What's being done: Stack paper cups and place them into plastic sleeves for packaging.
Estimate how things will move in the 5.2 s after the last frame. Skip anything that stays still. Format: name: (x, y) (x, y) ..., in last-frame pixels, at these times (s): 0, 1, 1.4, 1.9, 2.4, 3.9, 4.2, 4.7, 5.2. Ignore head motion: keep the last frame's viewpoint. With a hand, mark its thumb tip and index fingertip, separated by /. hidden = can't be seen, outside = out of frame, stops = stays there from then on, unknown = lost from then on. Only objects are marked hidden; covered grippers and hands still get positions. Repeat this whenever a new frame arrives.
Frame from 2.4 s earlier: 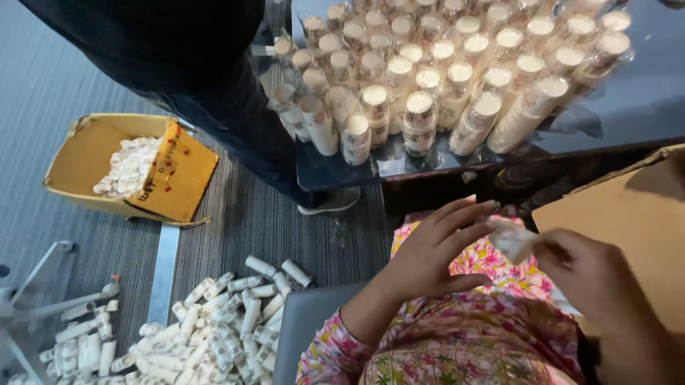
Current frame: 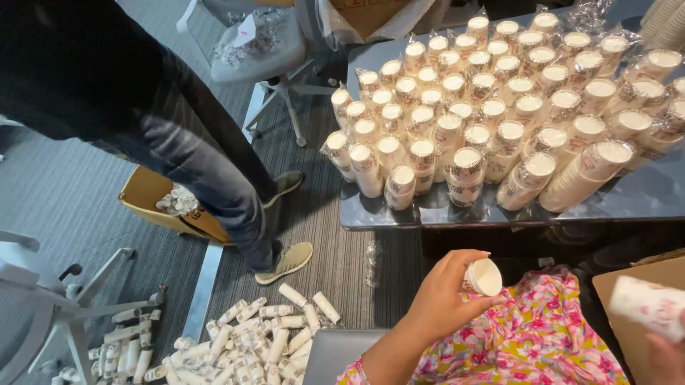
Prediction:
stack of nested paper cups: (482, 277) (586, 288) outside outside outside outside outside outside outside
left hand: (498, 300)/(481, 254) (584, 314)/(595, 269) outside outside outside outside outside outside outside
right hand: (602, 320)/(603, 305) outside outside outside outside outside outside outside outside

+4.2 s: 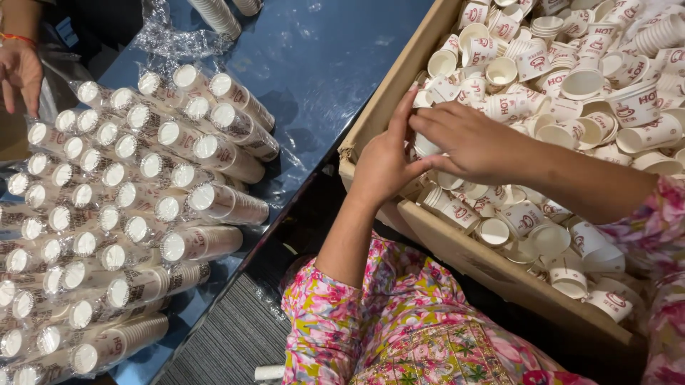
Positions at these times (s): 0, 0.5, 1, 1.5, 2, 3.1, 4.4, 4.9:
stack of nested paper cups: (426, 143) (421, 125) (423, 136) (422, 124) (426, 122) (479, 133) (517, 165) (506, 184)
white paper cup with red print: hidden (456, 125) (428, 126) hidden hidden hidden hidden hidden
white paper cup with red print: hidden hidden hidden hidden hidden hidden (566, 154) (512, 179)
left hand: (435, 166)/(410, 86) (428, 151)/(412, 98) (427, 160)/(407, 90) (424, 151)/(416, 92) (430, 149)/(423, 101) (475, 164)/(477, 100) (501, 195)/(527, 130) (497, 204)/(536, 111)
right hand: (427, 165)/(412, 122) (461, 118)/(457, 110) (422, 119)/(422, 109) (461, 84)/(461, 72) (451, 138)/(446, 127) (523, 184)/(500, 173) (591, 140)/(570, 120) (516, 172)/(504, 139)

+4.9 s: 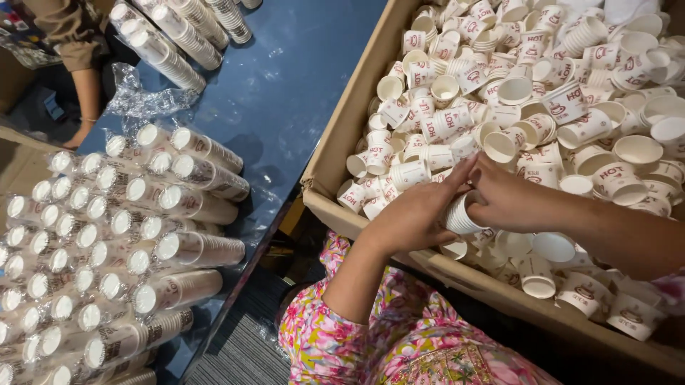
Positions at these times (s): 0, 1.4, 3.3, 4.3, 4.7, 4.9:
stack of nested paper cups: (462, 216) (455, 186) (473, 175) (481, 189) (480, 169) (469, 167)
left hand: (456, 236)/(471, 151) (448, 222)/(462, 156) (472, 210)/(458, 134) (477, 215)/(472, 137) (469, 200)/(470, 136) (470, 200)/(467, 137)
right hand: (473, 203)/(458, 173) (500, 145)/(498, 131) (514, 171)/(509, 163) (490, 195)/(479, 154) (509, 151)/(508, 137) (517, 170)/(515, 142)

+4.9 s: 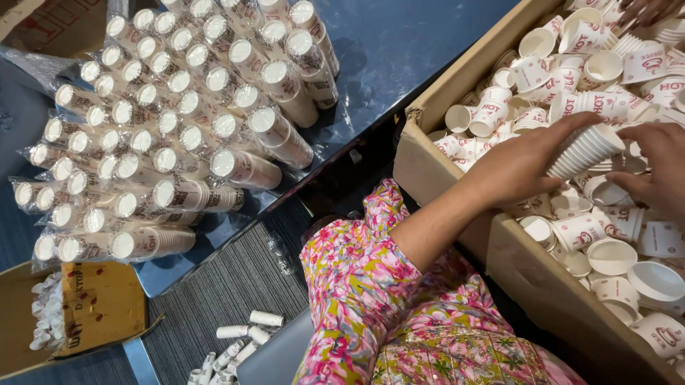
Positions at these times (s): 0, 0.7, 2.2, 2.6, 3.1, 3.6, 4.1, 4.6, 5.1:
stack of nested paper cups: (583, 152) (541, 121) (568, 177) (555, 139) (556, 134) (583, 157) (578, 133) (576, 135) (589, 148)
white paper cup with red print: hidden hidden hidden hidden hidden hidden (653, 128) (682, 143) (618, 129)
left hand: (563, 189)/(602, 115) (535, 157)/(542, 81) (549, 213)/(596, 132) (544, 178)/(559, 97) (542, 175)/(564, 91) (548, 199)/(602, 112) (548, 180)/(590, 92) (543, 178)/(586, 91) (551, 193)/(614, 108)
right hand: (612, 171)/(626, 140) (623, 148)/(626, 108) (598, 195)/(602, 166) (584, 198)/(577, 166) (666, 132)/(667, 127) (625, 120)/(618, 108) (654, 128)/(659, 110) outside/(676, 117) (648, 114)/(640, 98)

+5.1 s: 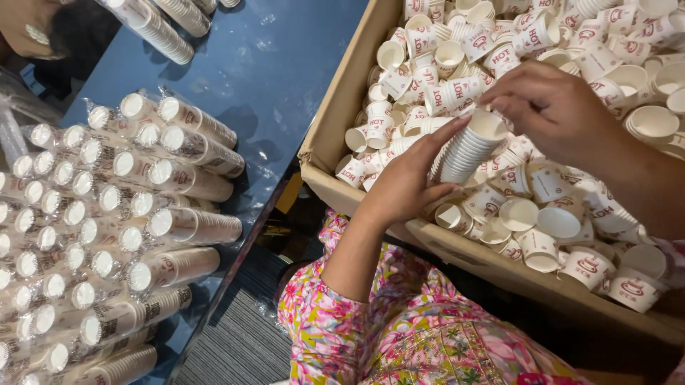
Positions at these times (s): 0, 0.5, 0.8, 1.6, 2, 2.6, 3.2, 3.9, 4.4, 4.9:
stack of nested paper cups: (469, 150) (433, 127) (432, 124) (424, 124) (436, 123) (461, 144) (477, 144) (455, 119) (458, 134) (472, 128)
white paper cup with red print: hidden hidden hidden (586, 74) (564, 105) (514, 106) (506, 129) hidden hidden hidden
white paper cup with red print: hidden hidden hidden hidden hidden hidden hidden (534, 68) (520, 87) (501, 100)
left hand: (456, 196)/(465, 116) (441, 168)/(419, 89) (437, 168)/(414, 88) (432, 167)/(402, 89) (444, 166)/(416, 86) (448, 182)/(456, 108) (453, 185)/(465, 114) (443, 165)/(433, 96) (444, 171)/(441, 109) (451, 175)/(452, 110)
right hand: (501, 109)/(492, 97) (621, 70)/(646, 87) (548, 100)/(534, 97) (610, 71)/(615, 68) (561, 96)/(558, 80) (549, 82)/(553, 73) (515, 115)/(511, 102) (551, 85)/(552, 53) (549, 96)/(547, 77) (518, 121)/(513, 101)

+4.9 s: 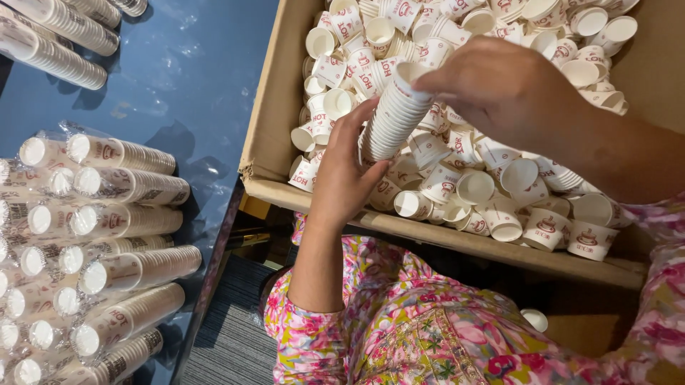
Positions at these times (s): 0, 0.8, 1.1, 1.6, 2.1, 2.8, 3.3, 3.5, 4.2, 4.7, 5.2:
stack of nested paper cups: (394, 115) (397, 150) (296, 122) (286, 118) (283, 113) (290, 104) (284, 129) (285, 133) (287, 137) (338, 137) (387, 116)
left hand: (388, 165)/(370, 99) (411, 177)/(363, 96) (326, 126)/(242, 106) (315, 120)/(230, 94) (312, 121)/(219, 96) (321, 117)/(225, 85) (310, 136)/(226, 112) (304, 137)/(226, 114) (312, 143)/(233, 112) (361, 152)/(293, 104) (368, 180)/(318, 134)
right hand: (435, 101)/(422, 82) (413, 196)/(398, 113) (409, 218)/(379, 204) (460, 140)/(450, 104) (438, 209)/(430, 194) (501, 93)/(504, 64) unknown

